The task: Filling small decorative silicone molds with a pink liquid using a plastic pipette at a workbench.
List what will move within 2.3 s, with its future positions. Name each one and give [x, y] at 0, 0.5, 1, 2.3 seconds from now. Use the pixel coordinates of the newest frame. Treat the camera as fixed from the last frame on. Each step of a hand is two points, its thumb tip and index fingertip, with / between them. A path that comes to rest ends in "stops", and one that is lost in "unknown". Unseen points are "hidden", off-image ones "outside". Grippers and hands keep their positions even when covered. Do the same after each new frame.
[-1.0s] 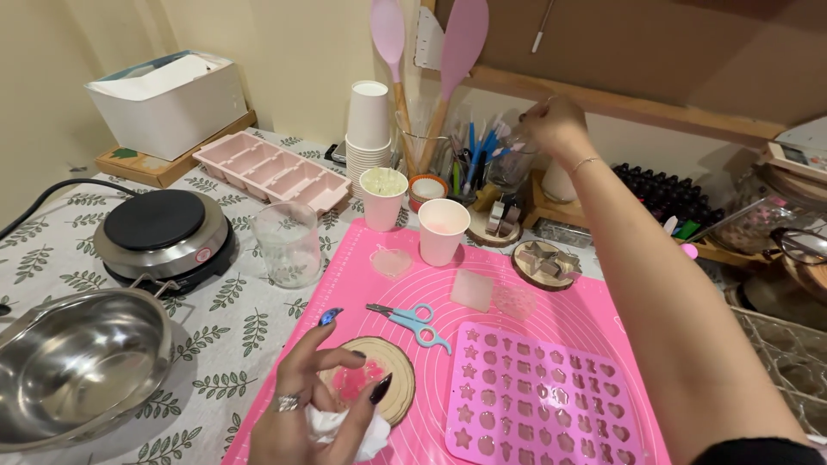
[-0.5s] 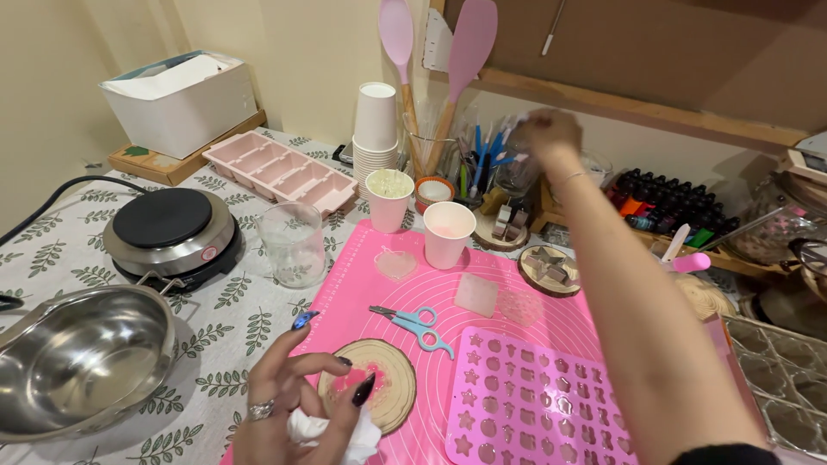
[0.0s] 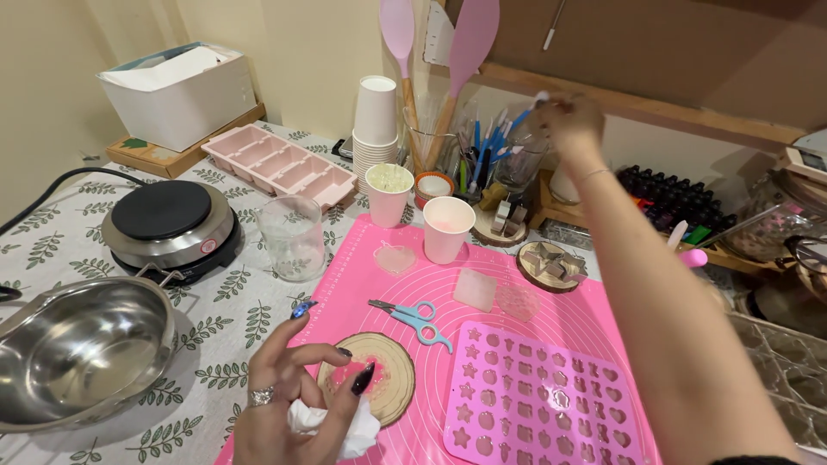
blue stick tool with white tip: [516, 123] [494, 137] [533, 112] [490, 151]
right hand: [546, 107]/[543, 105] [516, 121]/[523, 116] [570, 89]/[564, 80] [525, 130]/[520, 127]

